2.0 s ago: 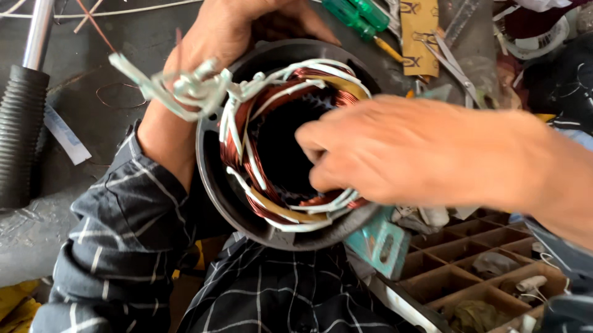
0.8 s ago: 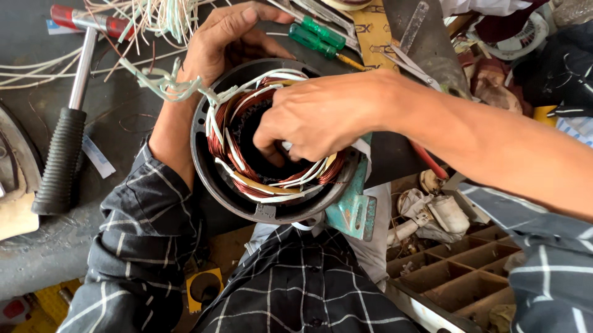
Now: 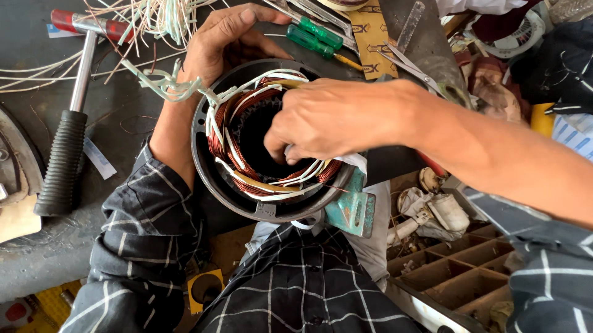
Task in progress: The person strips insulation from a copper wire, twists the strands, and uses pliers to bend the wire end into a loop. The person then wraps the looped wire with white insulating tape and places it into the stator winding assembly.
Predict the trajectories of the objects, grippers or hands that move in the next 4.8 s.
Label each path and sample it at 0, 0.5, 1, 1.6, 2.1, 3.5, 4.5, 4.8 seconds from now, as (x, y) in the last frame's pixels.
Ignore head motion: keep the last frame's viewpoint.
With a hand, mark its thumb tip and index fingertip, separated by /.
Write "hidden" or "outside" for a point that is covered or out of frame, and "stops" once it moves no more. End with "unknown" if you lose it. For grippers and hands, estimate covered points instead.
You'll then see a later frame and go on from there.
white insulating tape strip: (354, 161) (321, 150) (332, 158) (398, 183) (426, 179) (364, 196) (344, 170) (326, 201)
left hand: (248, 14)/(283, 20) (247, 13)/(284, 19) (248, 10)/(283, 18) (248, 10)/(281, 17) outside/(262, 6) (307, 155)/(346, 70) (319, 160)/(361, 63) (344, 165)/(383, 63)
right hand: (291, 163)/(278, 152) (361, 180)/(341, 180) (367, 193)/(364, 187) (482, 183)/(478, 169) (516, 215)/(528, 208) (400, 230)/(398, 227) (455, 243)/(463, 238) (420, 212)/(423, 198)

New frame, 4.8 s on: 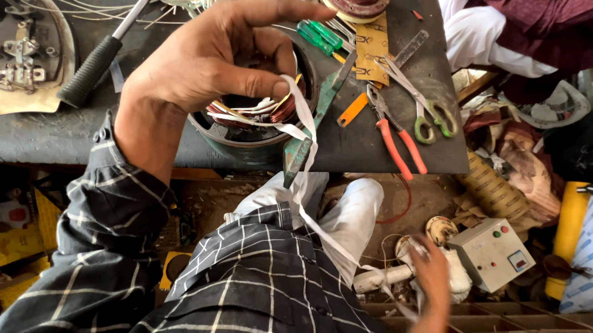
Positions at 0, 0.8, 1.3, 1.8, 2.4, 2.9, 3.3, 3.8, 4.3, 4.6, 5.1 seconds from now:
white insulating tape strip: (304, 190) (338, 174) (334, 182) (317, 180) (315, 180) (292, 133) (290, 132) (289, 134) (303, 140) stops
left hand: (288, 100)/(325, 15) (296, 75)/(327, 20) (308, 85)/(347, 51) (244, 123)/(262, 68) (295, 150)/(307, 114) (287, 157)/(282, 107) (290, 156)/(280, 105) (280, 175)/(267, 123) (294, 185)/(290, 135) (273, 169)/(282, 130) (291, 180)/(295, 127)
right hand: (408, 246)/(415, 233) (400, 248)/(390, 246) (397, 277)/(399, 280) (385, 226)/(390, 214) (353, 181)/(353, 164) (310, 160)/(313, 150) (304, 161)/(310, 151) (308, 160)/(312, 158) (329, 177)/(322, 170) (315, 175)/(316, 168) (316, 184)/(306, 176)

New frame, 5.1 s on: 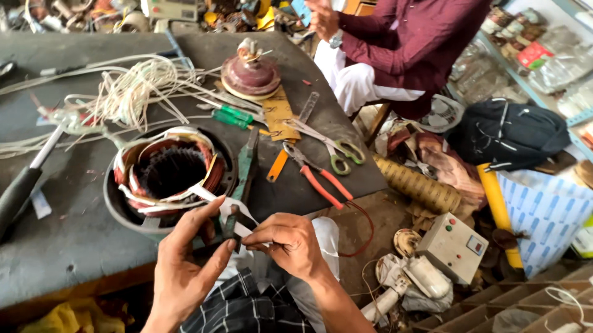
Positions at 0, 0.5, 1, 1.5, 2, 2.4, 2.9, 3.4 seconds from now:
white insulating tape strip: (233, 209) (222, 205) (207, 196) (216, 198) (220, 198) (221, 195) (228, 203) (238, 211)
left hand: (233, 245)/(222, 198) (222, 228)/(208, 181) (220, 226)/(187, 174) (224, 224)/(200, 183) (221, 223)/(200, 183) (228, 217)/(204, 183) (225, 212)/(198, 178) (229, 215)/(197, 172)
right hand: (261, 241)/(246, 237) (230, 229)/(223, 221) (218, 222)/(217, 210) (231, 209)/(230, 203) (237, 222)/(229, 208) (234, 218)/(229, 202) (249, 212)/(243, 191) (249, 209)/(243, 196)

